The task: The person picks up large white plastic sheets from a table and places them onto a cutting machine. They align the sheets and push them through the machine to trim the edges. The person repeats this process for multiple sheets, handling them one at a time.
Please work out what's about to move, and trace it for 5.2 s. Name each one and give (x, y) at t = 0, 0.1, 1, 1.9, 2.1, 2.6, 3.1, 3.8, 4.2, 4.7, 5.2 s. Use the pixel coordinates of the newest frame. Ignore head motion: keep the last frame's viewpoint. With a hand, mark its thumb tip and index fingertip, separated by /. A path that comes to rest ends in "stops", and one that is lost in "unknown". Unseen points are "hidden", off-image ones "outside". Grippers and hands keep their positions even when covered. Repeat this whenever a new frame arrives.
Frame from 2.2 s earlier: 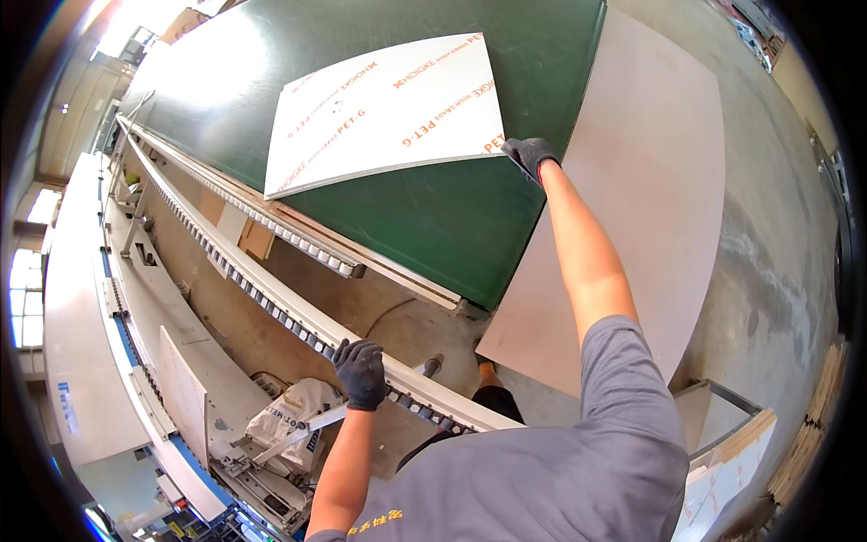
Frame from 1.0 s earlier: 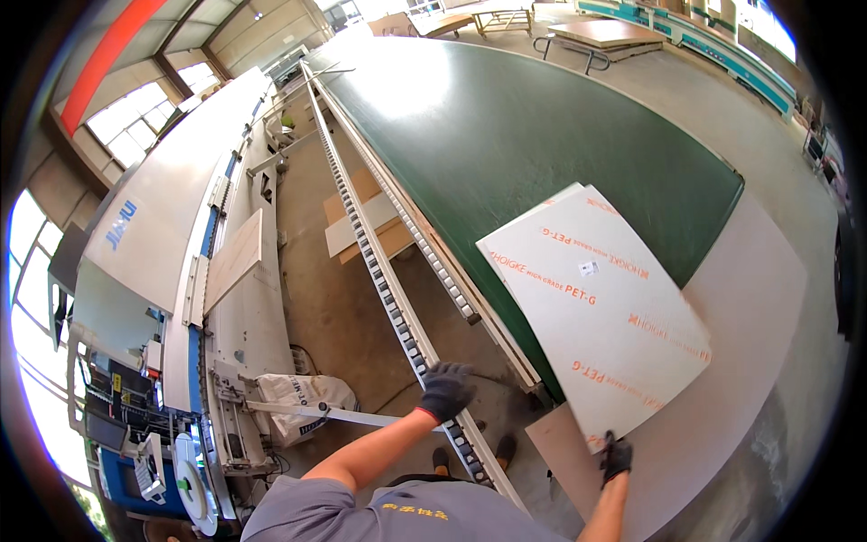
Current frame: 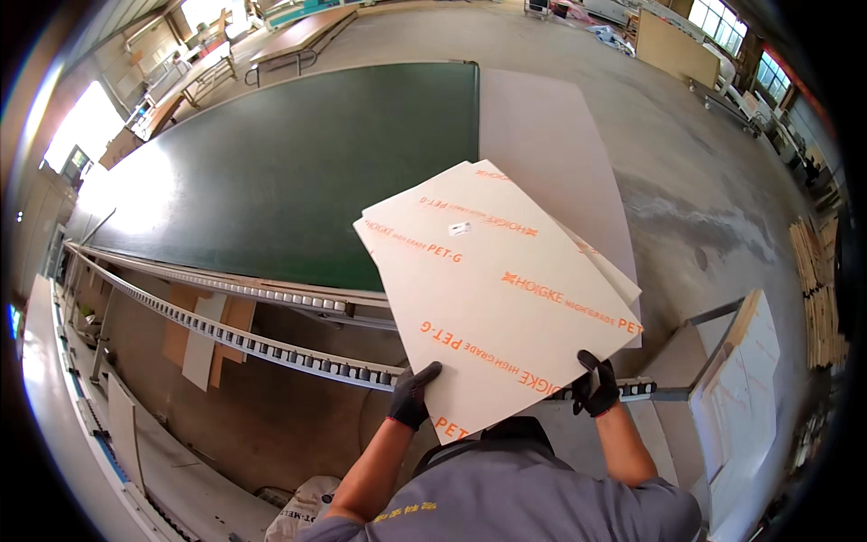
white PET-G sheet with orange print: (490, 291) (504, 299) (574, 236) (530, 231) (515, 242) (369, 471) outside outside outside outside (176, 514)
white PET-G sheet with orange print: (501, 278) (521, 285) (549, 260) (562, 199) stops
metal utility knife: (585, 390) (596, 402) (629, 352) (584, 333) (602, 275) hidden hidden hidden hidden hidden hidden
left hand: (436, 365)/(443, 357) (447, 367)/(453, 362) (481, 295)/(458, 289) (529, 303)/(516, 284) (496, 315)/(483, 293) outside outside outside outside outside (365, 509)/(343, 509)
right hand: (583, 356)/(580, 337) (595, 372)/(592, 353) (630, 337)/(621, 342) (582, 296)/(571, 300) (600, 251)/(594, 262) (506, 317)/(502, 331) (450, 477)/(439, 476) (452, 521)/(444, 514) (384, 513)/(392, 510) (333, 509)/(341, 508) (520, 358)/(516, 358)

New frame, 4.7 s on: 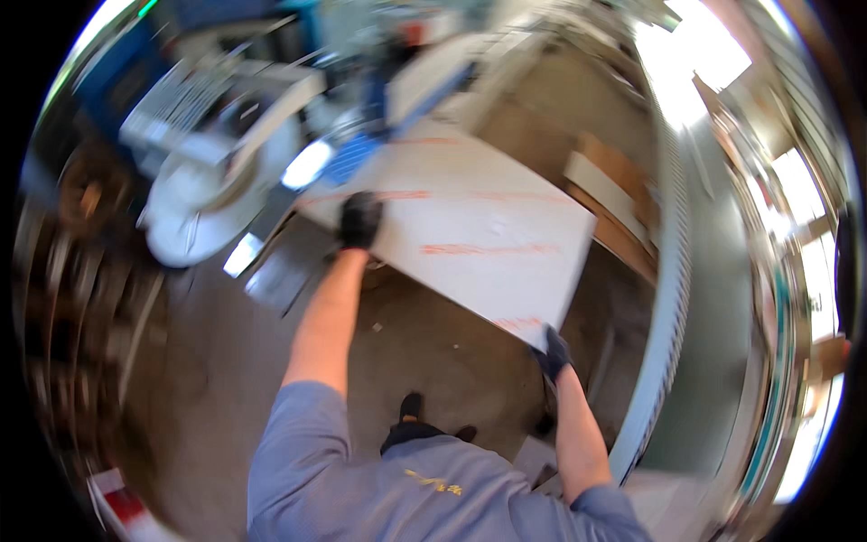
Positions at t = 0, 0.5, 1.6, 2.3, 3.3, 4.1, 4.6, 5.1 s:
white PET-G sheet with orange print: (463, 228) (586, 58) stops
white PET-G sheet with orange print: (620, 526) (620, 526) (602, 517) (602, 510) (527, 460) (413, 396) (407, 352) (415, 350)
metal utility knife: hidden hidden outside outside outside (507, 513) hidden hidden
left hand: (381, 205)/(377, 202) (553, 371)/(560, 351) (608, 497)/(607, 492) (566, 540)/(562, 537) (423, 391)/(414, 396) (256, 365)/(254, 382) (272, 321)/(255, 304) (276, 334)/(265, 318)
right hand: (544, 330)/(530, 330) (605, 500)/(604, 497) outside outside outside (519, 482)/(510, 489) (495, 469)/(497, 460) (500, 463)/(504, 449)

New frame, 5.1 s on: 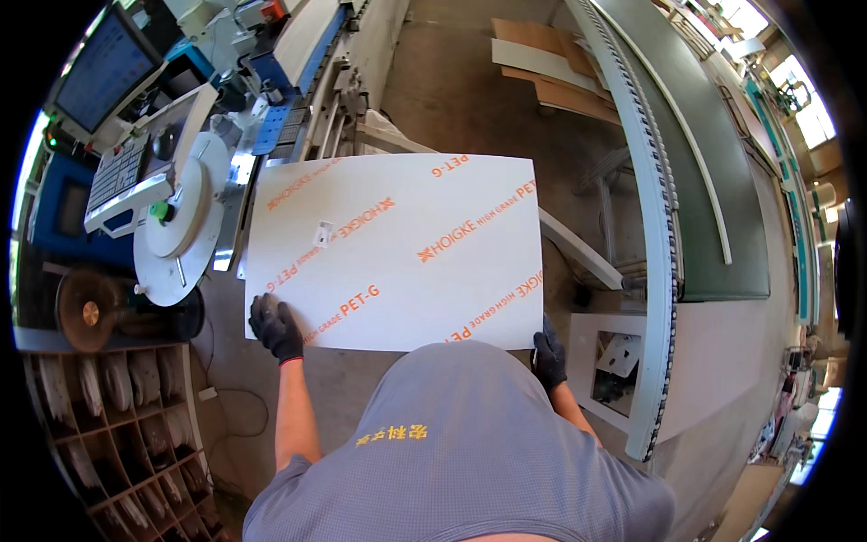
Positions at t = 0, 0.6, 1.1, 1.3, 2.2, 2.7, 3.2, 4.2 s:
white PET-G sheet with orange print: (396, 249) (334, 223) (358, 133) (396, 124) (475, 65) hidden hidden hidden
long narrow white strip: (683, 122) (683, 122) (683, 122) (683, 122) (683, 122) (683, 122) (721, 248) (734, 276)
metal utility knife: hidden hidden (523, 269) (513, 245) (629, 293) (680, 335) (674, 334) (701, 296)
left hand: (279, 304)/(264, 295) (312, 269)/(298, 255) (319, 203)/(308, 191) (316, 186)/(308, 178) (463, 134)/(447, 112) (664, 201)/(673, 182) (681, 231)/(692, 217) (664, 232)/(674, 214)
right hand: (538, 336)/(538, 321) (511, 307)/(507, 305) (514, 243)/(510, 250) (507, 220)/(511, 238) (642, 249)/(625, 252) (702, 326)/(699, 320) (691, 333)/(686, 326) (714, 288)/(709, 280)

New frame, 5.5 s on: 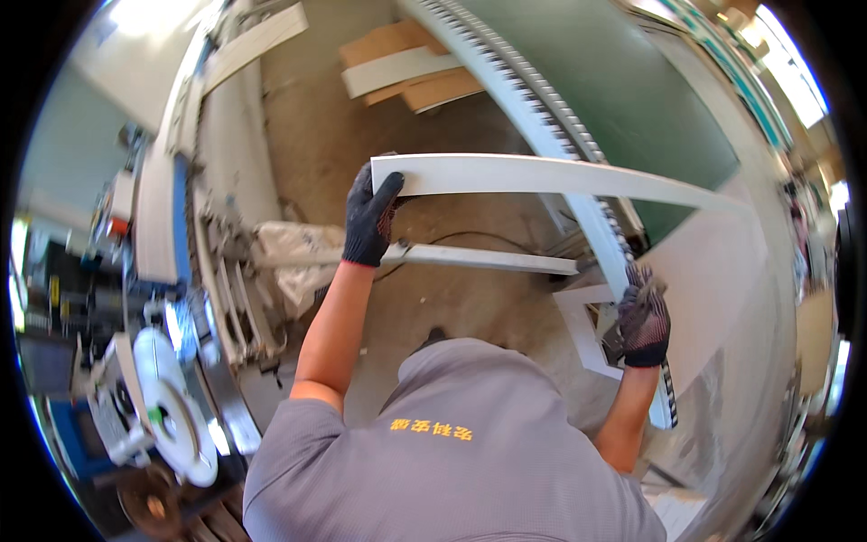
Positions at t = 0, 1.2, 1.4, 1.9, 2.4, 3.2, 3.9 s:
long narrow white strip: (589, 179) (786, 436) (790, 425) (801, 403) (791, 419) (751, 378) (605, 405)
metal utility knife: (637, 309) (768, 486) (779, 473) (770, 474) (762, 475) hidden hidden

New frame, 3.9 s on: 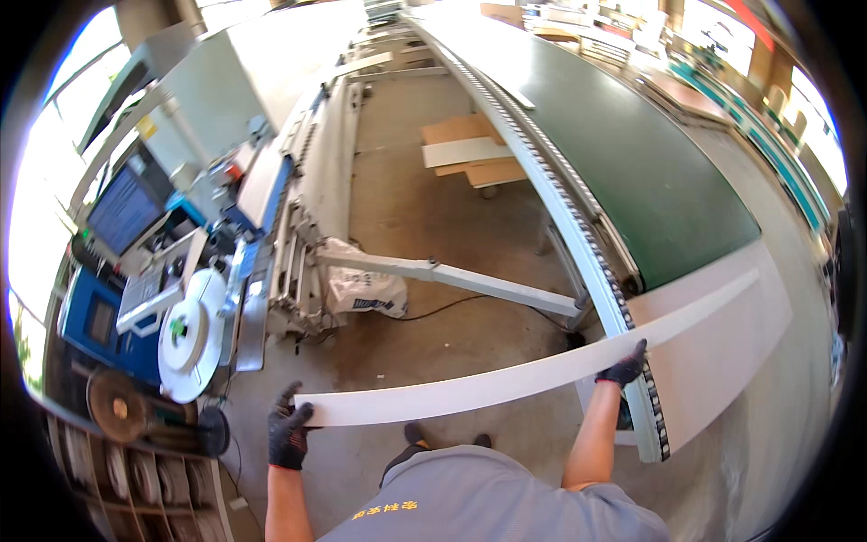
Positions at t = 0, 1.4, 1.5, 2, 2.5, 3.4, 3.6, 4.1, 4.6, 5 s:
long narrow white strip: (562, 367) (272, 467) (269, 474) (268, 428) (266, 405) (252, 398) (254, 389) (260, 382) (254, 362) (249, 325)
metal utility knife: hidden hidden hidden (306, 363) hidden hidden hidden (273, 323) (258, 315) (254, 309)
left hand: (309, 408)/(299, 385) outside outside outside outside (266, 437)/(237, 419) (273, 485)/(243, 472) (268, 468)/(237, 455) (263, 426)/(232, 409) (261, 393)/(229, 375)
right hand: (644, 342)/(636, 336) (268, 361)/(276, 341) (264, 366)/(275, 340) (257, 349)/(268, 318) (266, 313)/(270, 282) (253, 355)/(268, 329) (253, 338)/(267, 316) (247, 299)/(252, 291) (240, 297)/(242, 281) (245, 362)/(252, 334)

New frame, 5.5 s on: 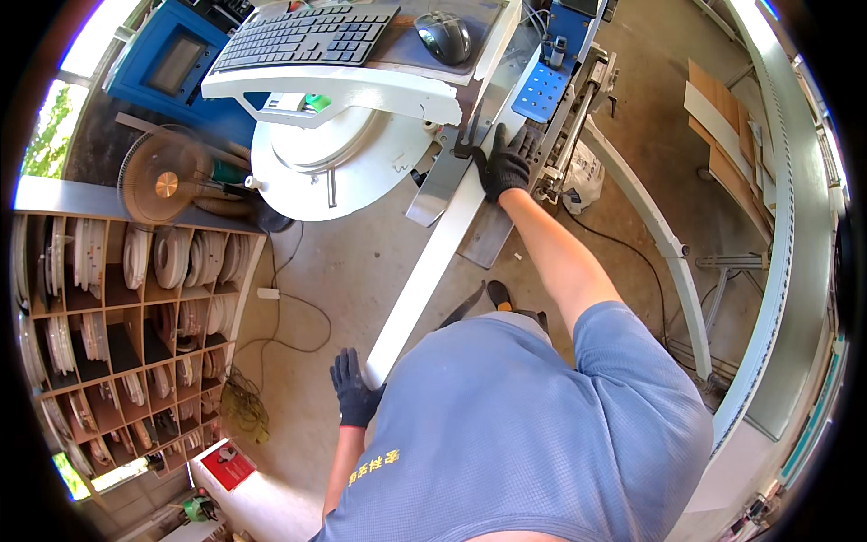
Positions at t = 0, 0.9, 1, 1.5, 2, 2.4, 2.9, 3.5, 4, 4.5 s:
long narrow white strip: (458, 220) (481, 170) (481, 169) (483, 163) (495, 146) (503, 131) (511, 96) hidden hidden hidden
left hand: (388, 381)/(351, 348) (421, 333)/(391, 288) (414, 344)/(384, 302) (447, 276)/(421, 232) (459, 190)/(452, 156) (476, 170)/(462, 141) (472, 165)/(455, 135) (438, 368)/(419, 359) (496, 392)/(489, 378) (733, 439)/(754, 416)
right hand: (477, 148)/(508, 123) (461, 201)/(502, 174) (467, 189)/(508, 163) (488, 150)/(525, 131) (457, 214)/(496, 183) (481, 170)/(521, 142) (508, 121)/(526, 102) (485, 218)/(500, 180) (703, 390)/(720, 388) (675, 483)/(689, 483)

